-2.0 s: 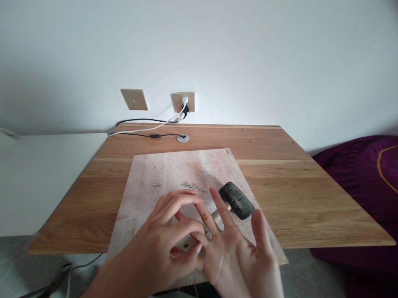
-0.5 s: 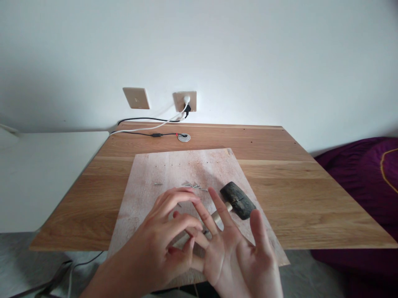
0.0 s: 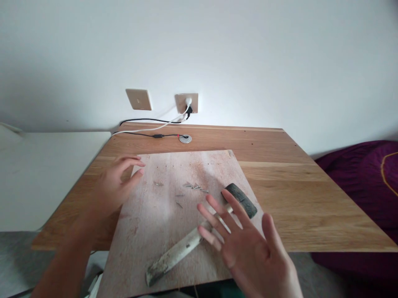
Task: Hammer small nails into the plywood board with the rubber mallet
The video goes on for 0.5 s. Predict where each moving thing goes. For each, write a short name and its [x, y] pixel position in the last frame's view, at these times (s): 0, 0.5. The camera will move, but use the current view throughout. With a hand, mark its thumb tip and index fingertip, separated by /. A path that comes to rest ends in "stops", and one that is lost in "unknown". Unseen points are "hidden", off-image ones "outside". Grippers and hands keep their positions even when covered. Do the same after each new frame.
left hand: [142, 169]/[144, 167] [142, 160]/[140, 156]
right hand: [270, 209]/[227, 196] [255, 226]/[255, 199]

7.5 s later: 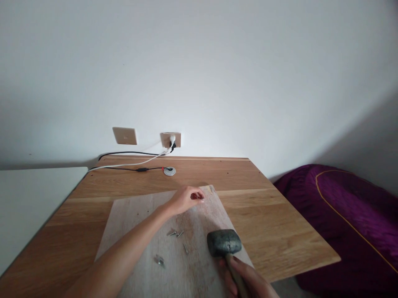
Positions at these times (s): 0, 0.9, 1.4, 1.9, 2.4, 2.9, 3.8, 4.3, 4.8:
rubber mallet with pale handle: hidden [228, 238] [229, 239] [228, 239] [230, 238] [239, 208] [233, 219] [234, 218] [233, 215]
left hand: [203, 202]/[204, 201] [201, 201]/[205, 202] [200, 203]/[205, 202] [202, 202]/[206, 198] [201, 202]/[207, 197] [202, 204]/[207, 194] [200, 203]/[207, 186] stops

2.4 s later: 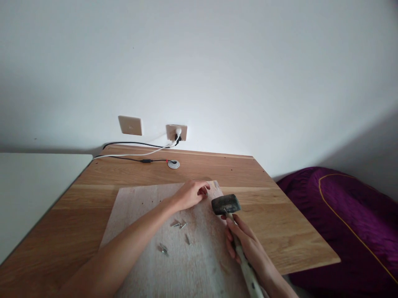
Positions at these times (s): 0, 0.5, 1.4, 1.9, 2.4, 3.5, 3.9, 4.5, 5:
rubber mallet with pale handle: [234, 233] [246, 204] [238, 215] [239, 213] [238, 211] [233, 222] stops
small metal nail: hidden hidden hidden hidden hidden hidden [144, 233] [151, 232] [201, 189]
left hand: [204, 196]/[211, 192] [205, 198]/[211, 189] [204, 197]/[211, 181] [204, 197]/[212, 179] [204, 197]/[212, 180] [209, 200]/[211, 181] [175, 195]/[184, 194] [139, 232]/[145, 236] [198, 193]/[202, 192]
right hand: [225, 217]/[225, 225] [234, 196]/[232, 199] [227, 207]/[223, 208] [229, 203]/[226, 207] [226, 201]/[222, 202] [228, 216]/[221, 212] unknown

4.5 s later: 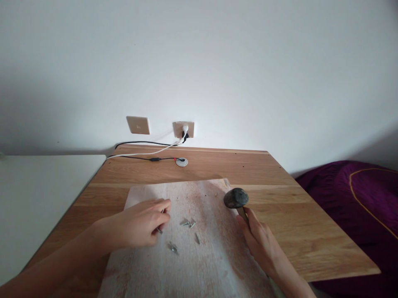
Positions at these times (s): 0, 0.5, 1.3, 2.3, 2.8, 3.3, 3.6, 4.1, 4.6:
rubber mallet with pale handle: [246, 221] [246, 222] [247, 221] [246, 217] [237, 208] [232, 210] [228, 211] [238, 219] [240, 228]
small metal nail: [160, 230] [210, 188] [207, 192] stops
left hand: [149, 229]/[155, 234] [207, 191]/[211, 190] [204, 193]/[207, 194] [204, 195]/[210, 187] [203, 195]/[212, 185] [203, 195]/[212, 183] [203, 194]/[212, 183] [204, 195]/[212, 184] [195, 234]/[197, 221]
right hand: [240, 216]/[235, 210] [240, 215]/[236, 210] [240, 213]/[235, 209] [237, 209]/[233, 207] [225, 200]/[222, 197] [221, 202]/[218, 200] [220, 205]/[216, 204] [228, 212]/[224, 206] [233, 225]/[228, 215]

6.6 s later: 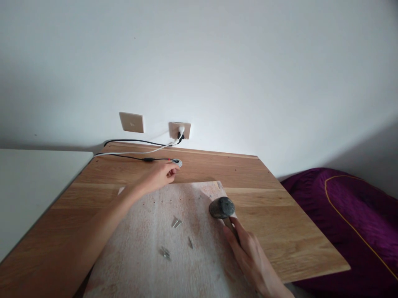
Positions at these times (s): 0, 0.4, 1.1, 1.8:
small metal nail: [178, 169] [195, 192] [196, 196] [195, 198]
left hand: [173, 175]/[180, 173] [188, 196]/[194, 198] [191, 197]/[195, 199] [190, 202]/[195, 200]

